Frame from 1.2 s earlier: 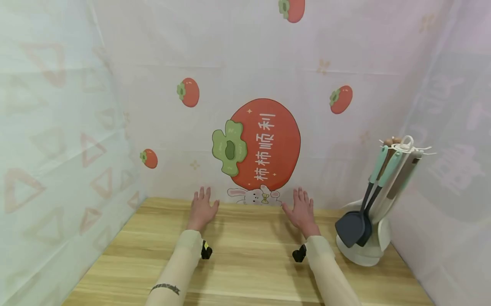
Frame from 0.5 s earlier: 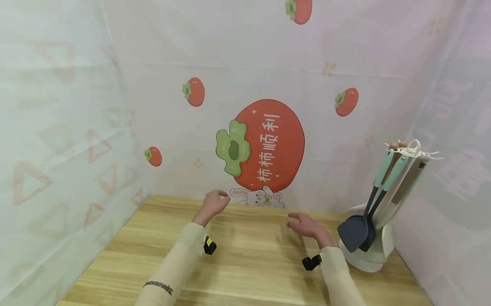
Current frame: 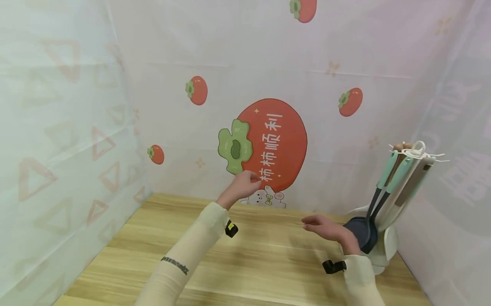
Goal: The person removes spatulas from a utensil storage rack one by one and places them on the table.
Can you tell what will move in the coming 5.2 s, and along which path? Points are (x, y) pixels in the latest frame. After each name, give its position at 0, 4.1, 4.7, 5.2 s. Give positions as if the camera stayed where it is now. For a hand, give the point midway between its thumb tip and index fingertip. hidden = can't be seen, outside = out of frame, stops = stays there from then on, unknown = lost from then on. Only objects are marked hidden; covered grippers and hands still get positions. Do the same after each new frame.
white spatula with mint handle: (400, 213) (399, 201) stops
left hand: (258, 184) (420, 146) (417, 149) (415, 148)
right hand: (300, 226) (387, 205) stops

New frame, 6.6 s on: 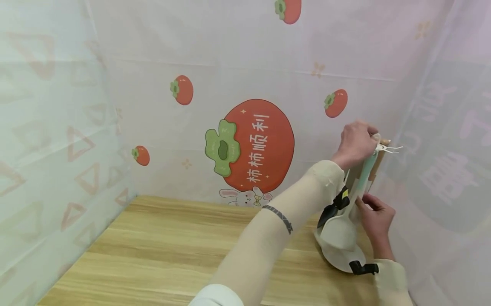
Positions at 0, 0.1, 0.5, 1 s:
white rotating utensil rack: (355, 206) (352, 205) (342, 202) (326, 198)
white spatula with mint handle: (354, 196) (350, 196) (339, 192) (323, 187)
left hand: (376, 138) (371, 137) (359, 131) (336, 132)
right hand: (357, 196) (354, 196) (343, 192) (327, 189)

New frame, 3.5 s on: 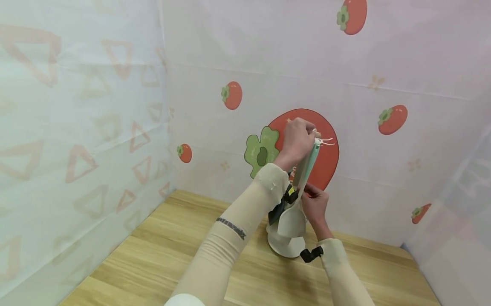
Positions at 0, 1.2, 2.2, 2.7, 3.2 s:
left hand: (314, 129) (308, 135) (309, 134) (305, 128) (306, 150)

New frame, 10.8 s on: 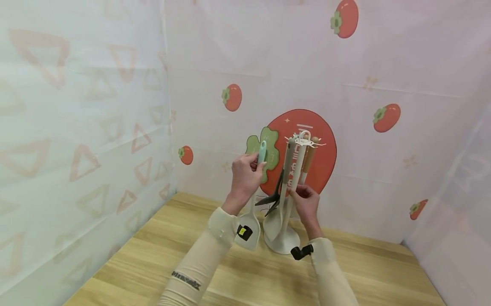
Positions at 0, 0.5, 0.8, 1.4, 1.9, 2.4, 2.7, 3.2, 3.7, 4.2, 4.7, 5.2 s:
white spatula with mint handle: (254, 191) (245, 193) (243, 194) (227, 200) (213, 207) (197, 217) (192, 221) (185, 226) (181, 233) (176, 238) (173, 241) (169, 244)
left hand: (262, 162) (253, 161) (250, 162) (234, 168) (218, 172) (204, 179) (199, 182) (193, 187) (190, 192) (187, 196) (185, 200) (180, 204)

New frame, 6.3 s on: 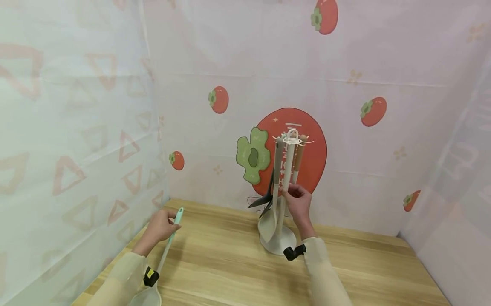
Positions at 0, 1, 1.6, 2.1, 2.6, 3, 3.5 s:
white spatula with mint handle: (163, 257) (162, 263) (161, 267) (161, 267) (160, 268) (160, 268) hidden
left hand: (175, 224) (171, 235) (168, 238) (169, 241) stops

